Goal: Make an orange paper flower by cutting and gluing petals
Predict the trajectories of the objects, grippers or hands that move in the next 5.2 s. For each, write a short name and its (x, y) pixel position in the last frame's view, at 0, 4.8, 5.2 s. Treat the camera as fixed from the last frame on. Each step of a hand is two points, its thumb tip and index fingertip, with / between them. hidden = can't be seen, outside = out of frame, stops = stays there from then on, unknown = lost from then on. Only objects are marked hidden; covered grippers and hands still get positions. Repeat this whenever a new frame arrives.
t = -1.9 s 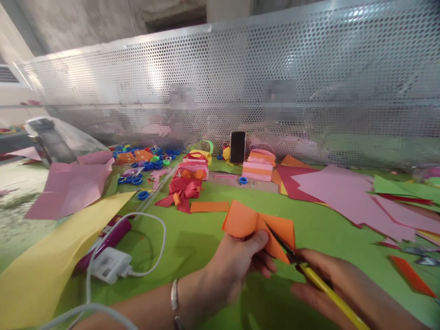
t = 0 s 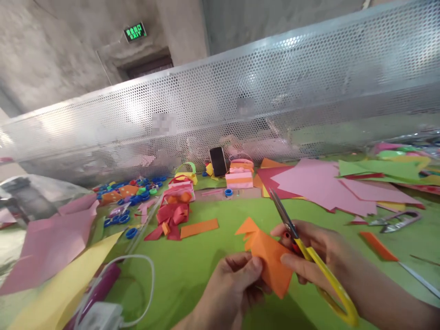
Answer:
folded orange paper: (268, 255) (249, 241) (245, 243)
yellow-handled scissors: (306, 252) (291, 276) (289, 274)
left hand: (264, 255)/(268, 271) (264, 259)/(262, 255) (266, 259)/(264, 258)
right hand: (278, 256)/(270, 240) (270, 278)/(266, 270) unknown

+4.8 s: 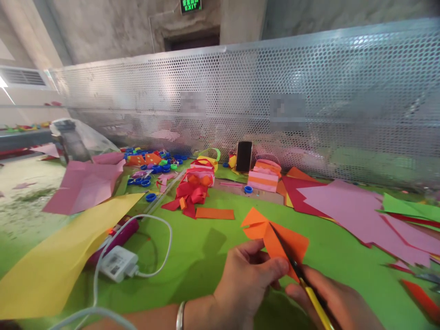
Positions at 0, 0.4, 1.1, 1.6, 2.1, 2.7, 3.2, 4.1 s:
folded orange paper: (275, 238) (272, 239) (268, 234) (287, 244) (293, 269) (287, 267) (286, 270) (297, 269)
yellow-handled scissors: (307, 287) (306, 285) (305, 281) (344, 260) (334, 261) (322, 268) (324, 273) (327, 279)
left hand: (300, 261)/(283, 257) (305, 262)/(287, 260) (287, 251)/(269, 251) (279, 282)/(293, 284) (307, 266)/(292, 265) (309, 288)/(280, 258) (314, 290)/(284, 247) (316, 289)/(292, 266)

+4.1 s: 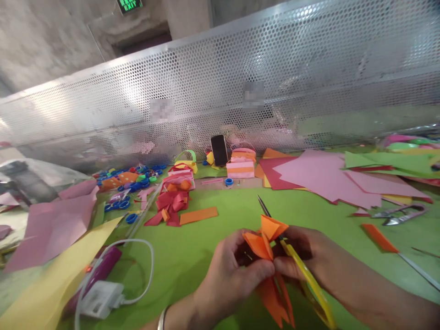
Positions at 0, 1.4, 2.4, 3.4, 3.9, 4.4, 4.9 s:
yellow-handled scissors: (292, 254) (297, 248) (298, 236) (300, 240) (295, 248) (301, 238) (301, 238)
left hand: (283, 266)/(267, 250) (252, 249)/(259, 243) (269, 254)/(266, 245) (266, 245)/(265, 236) (265, 251)/(269, 245) (271, 248)/(270, 238) (271, 251)/(271, 240)
right hand: (264, 265)/(252, 243) (272, 254)/(265, 225) (272, 247)/(267, 224) (272, 247)/(266, 231) (266, 256)/(263, 234) (274, 249)/(267, 225) (272, 247)/(271, 224)

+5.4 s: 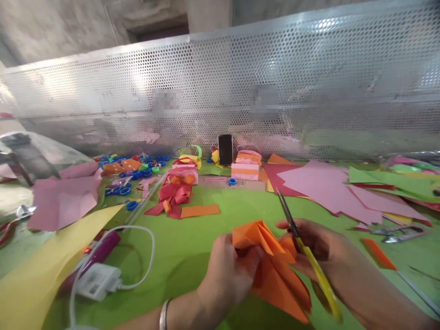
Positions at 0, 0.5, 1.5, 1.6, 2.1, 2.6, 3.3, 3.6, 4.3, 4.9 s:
folded orange paper: (272, 261) (274, 260) (274, 243) (274, 248) (279, 265) (279, 261) (272, 263) (277, 269) (268, 254) (260, 259)
yellow-handled scissors: (305, 249) (318, 243) (307, 249) (305, 250) (309, 242) (312, 240) (303, 241) (301, 239) (298, 236) (288, 253)
left hand: (266, 249)/(267, 251) (268, 252)/(267, 256) (303, 272)/(293, 263) (288, 259)/(279, 272) (270, 233)/(268, 247) (274, 265)/(273, 264) (273, 252)/(270, 246) (277, 259)/(278, 252) (256, 252)/(264, 242) (258, 246)/(263, 241)
right hand: (275, 254)/(275, 231) (285, 240)/(284, 218) (273, 249)/(274, 234) (272, 252)/(273, 234) (281, 251)/(277, 228) (284, 253)/(282, 229) (276, 261)/(279, 238) unknown

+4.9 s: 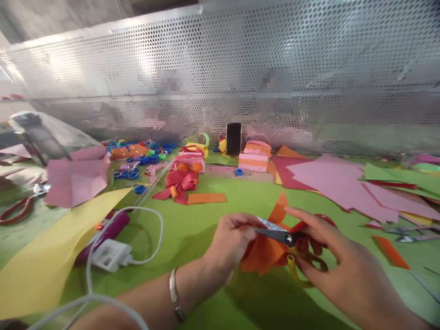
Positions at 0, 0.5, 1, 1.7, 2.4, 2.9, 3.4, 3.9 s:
folded orange paper: (266, 246) (269, 237) (275, 246) (288, 257) (276, 253) (279, 251) (279, 243) (285, 251)
yellow-handled scissors: (296, 242) (322, 231) (306, 244) (320, 244) (305, 248) (316, 235) (315, 229) (324, 233)
left hand: (264, 233)/(270, 229) (265, 232)/(257, 215) (274, 239)/(264, 215) (290, 254)/(279, 245) (284, 240)/(280, 241) (280, 231)/(276, 230) (271, 253)/(272, 227) (285, 234)/(280, 230)
right hand: (295, 248)/(281, 211) (300, 234)/(298, 211) (278, 243)/(278, 220) (297, 251)/(282, 227) (275, 251)/(270, 220) (284, 233)/(279, 221) (292, 225)/(281, 228) (292, 230)/(286, 215)

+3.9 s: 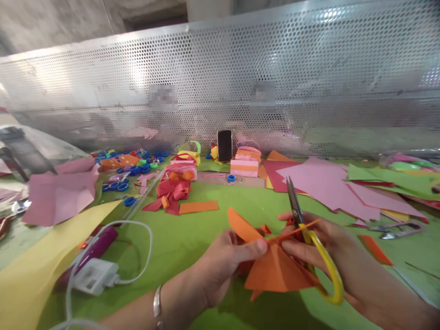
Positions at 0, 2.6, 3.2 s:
folded orange paper: (275, 259) (255, 237) (256, 244)
yellow-handled scissors: (311, 238) (295, 266) (297, 269)
left hand: (273, 243)/(271, 238) (255, 231)/(254, 220) (268, 232)/(261, 224)
right hand: (280, 237)/(276, 221) (275, 273)/(274, 267) (278, 279)/(259, 258)

